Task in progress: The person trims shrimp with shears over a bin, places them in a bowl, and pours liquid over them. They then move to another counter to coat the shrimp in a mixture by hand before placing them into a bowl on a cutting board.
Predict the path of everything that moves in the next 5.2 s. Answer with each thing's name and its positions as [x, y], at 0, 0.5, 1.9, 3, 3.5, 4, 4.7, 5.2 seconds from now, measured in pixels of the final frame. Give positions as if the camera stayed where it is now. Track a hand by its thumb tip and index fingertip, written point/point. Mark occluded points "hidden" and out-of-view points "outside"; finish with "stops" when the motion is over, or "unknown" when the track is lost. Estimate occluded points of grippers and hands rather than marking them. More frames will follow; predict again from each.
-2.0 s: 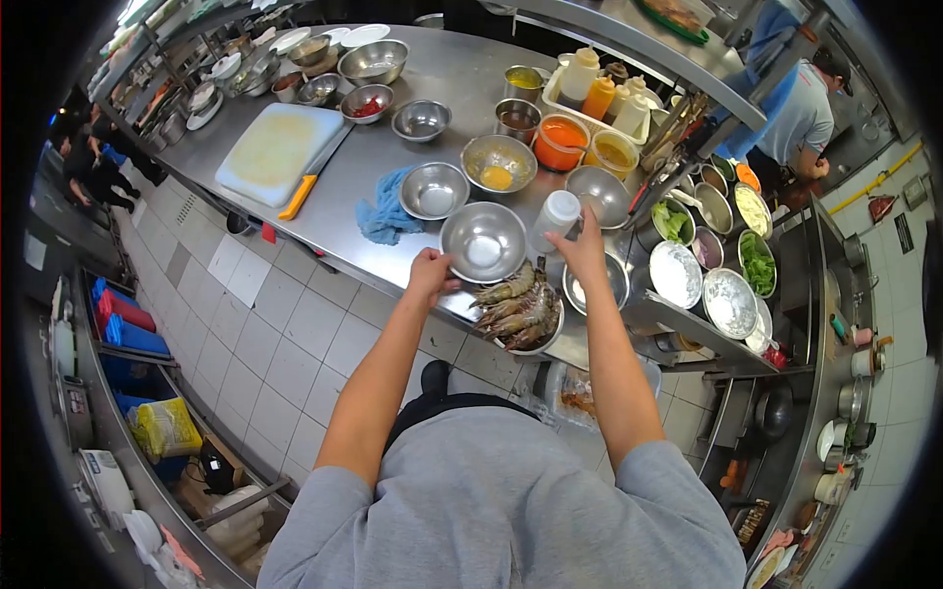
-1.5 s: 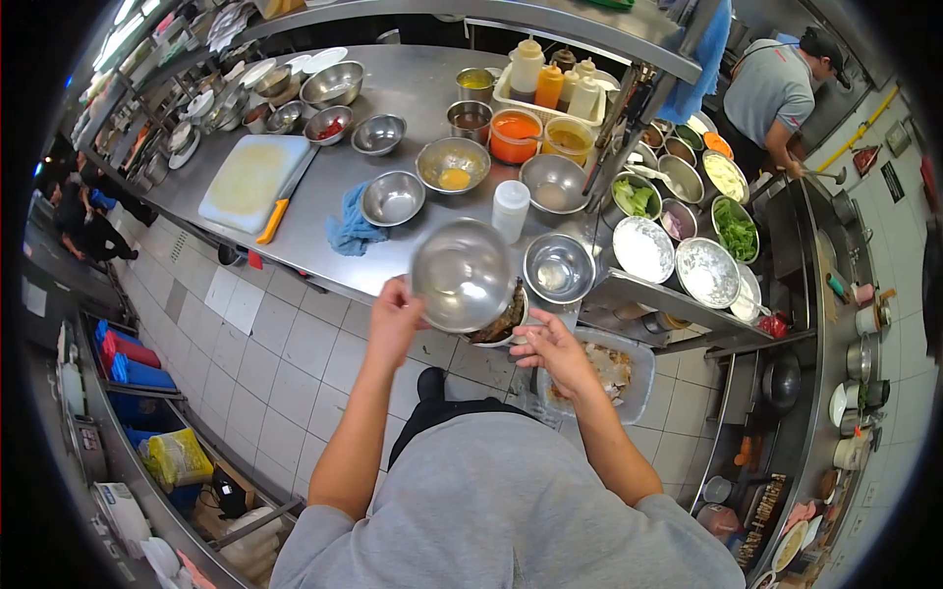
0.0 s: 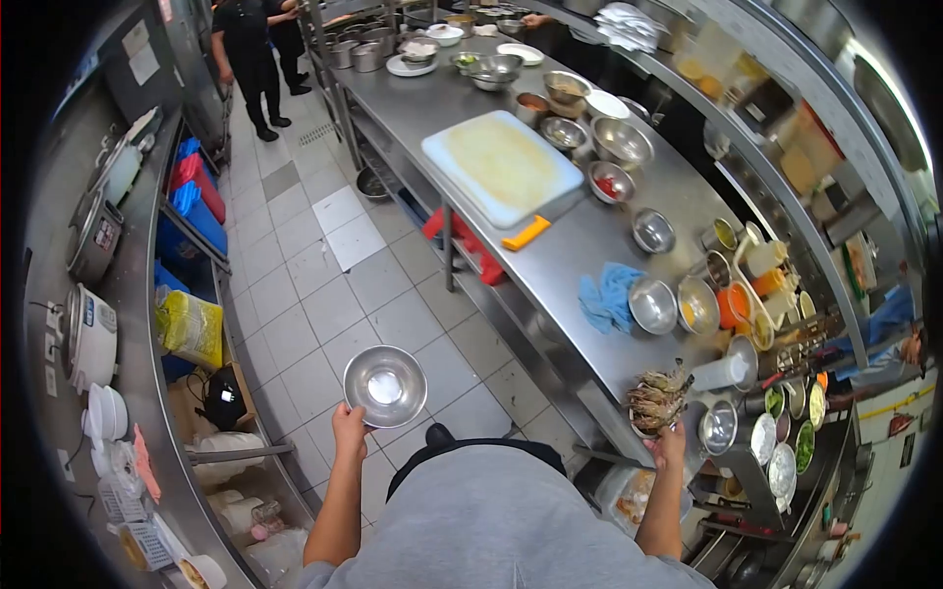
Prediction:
steel mixing bowl: [385, 386] [339, 278] [383, 102] [391, 97] [391, 97] [408, 99] [485, 137] [491, 130]
bowl of raw shrimp: [657, 402] [572, 276] [443, 113] stops
steel pot of pink paste with spoon: hidden hidden hidden hidden hidden [363, 27] [367, 22] [386, 64]
left hand: [362, 408]/[362, 401] [317, 298]/[317, 294] [371, 79]/[376, 82] [386, 36]/[387, 37] [381, 28]/[378, 30] [365, 25]/[358, 26] [362, 32]/[356, 30] [367, 72]/[370, 65]
right hand: [660, 427]/[668, 412] [583, 298]/[587, 277] [465, 116]/[474, 117] [356, 111]/[360, 114] [375, 98]/[382, 101] [409, 106]/[415, 110] [471, 144]/[475, 154] [433, 92]/[445, 96]

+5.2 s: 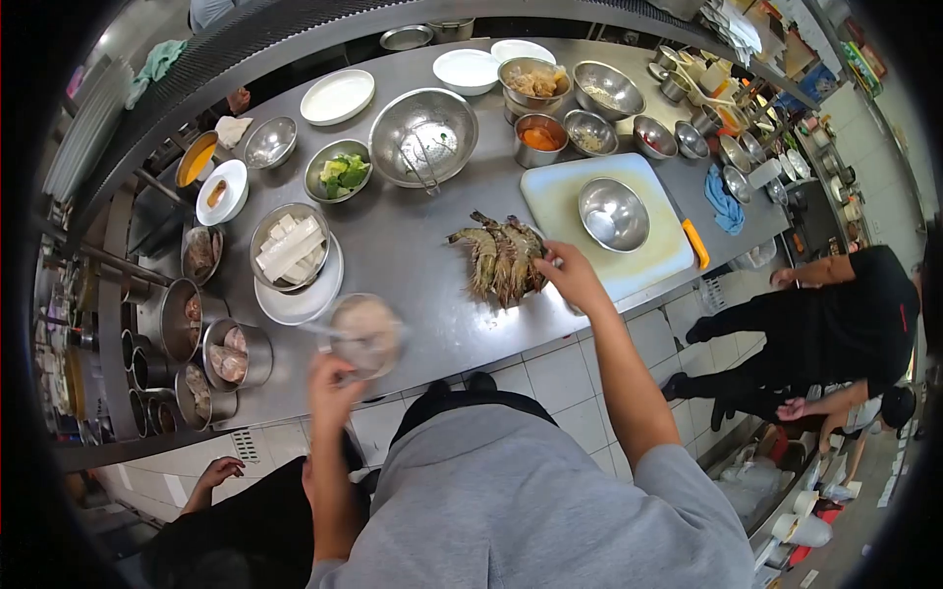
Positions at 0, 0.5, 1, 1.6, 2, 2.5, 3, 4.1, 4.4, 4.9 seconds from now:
steel pot of pink paste with spoon: [362, 336] [476, 311] stops
raw shrimp: hidden hidden [533, 264] [488, 377] [481, 390] [531, 348] hidden [609, 224] stops
raw shrimp: hidden hidden hidden hidden hidden hidden hidden [489, 240] [462, 261] [452, 310]
left hand: [365, 383]/[349, 373] [459, 348]/[452, 333] [486, 351]/[466, 323] [491, 354]/[490, 344] [479, 381]/[499, 380] [539, 335]/[549, 334] [572, 302]/[582, 308] [493, 242]/[465, 231] [460, 228]/[444, 219] [448, 294]/[449, 276]
right hand: [539, 265]/[541, 247] [524, 250]/[535, 237] [543, 247]/[544, 229] [508, 304]/[499, 288] [493, 324]/[488, 316] [555, 315]/[550, 311] [590, 328]/[591, 321] [672, 290]/[676, 289] [602, 323]/[599, 321] [491, 319]/[484, 312]

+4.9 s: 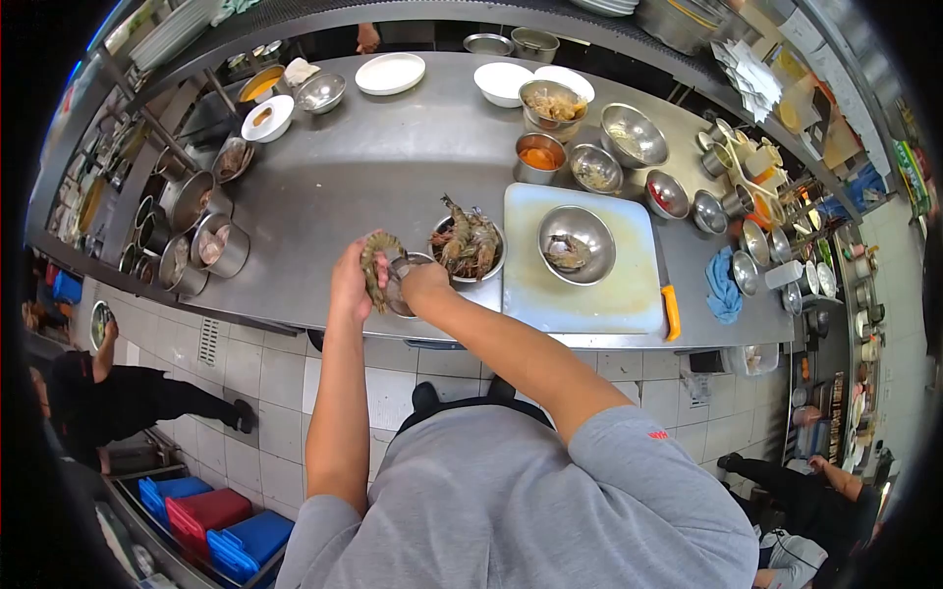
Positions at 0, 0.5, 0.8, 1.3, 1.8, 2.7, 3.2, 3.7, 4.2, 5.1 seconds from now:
raw shrimp: [376, 265] [439, 287] [492, 292] [570, 258] [570, 258] [570, 258] hidden hidden hidden hidden
raw shrimp: hidden hidden [462, 227] [462, 227] [448, 237] [421, 275] [525, 281] [567, 247] stops
left hand: [368, 244]/[380, 233] [447, 272]/[448, 239] [503, 275]/[514, 246] [530, 252]/[525, 234] [450, 218]/[443, 203] [427, 265]/[424, 239] [539, 244]/[542, 235] [498, 242]/[488, 222] [488, 254]/[501, 218] [347, 256]/[349, 239]
right hand: [414, 292]/[414, 286] [452, 265]/[455, 258] [519, 262]/[522, 263] [625, 285]/[630, 291] [527, 323]/[532, 321] [430, 267]/[437, 262] [551, 268]/[554, 266] [616, 311]/[616, 312] [480, 341]/[480, 337] [417, 288]/[421, 286]

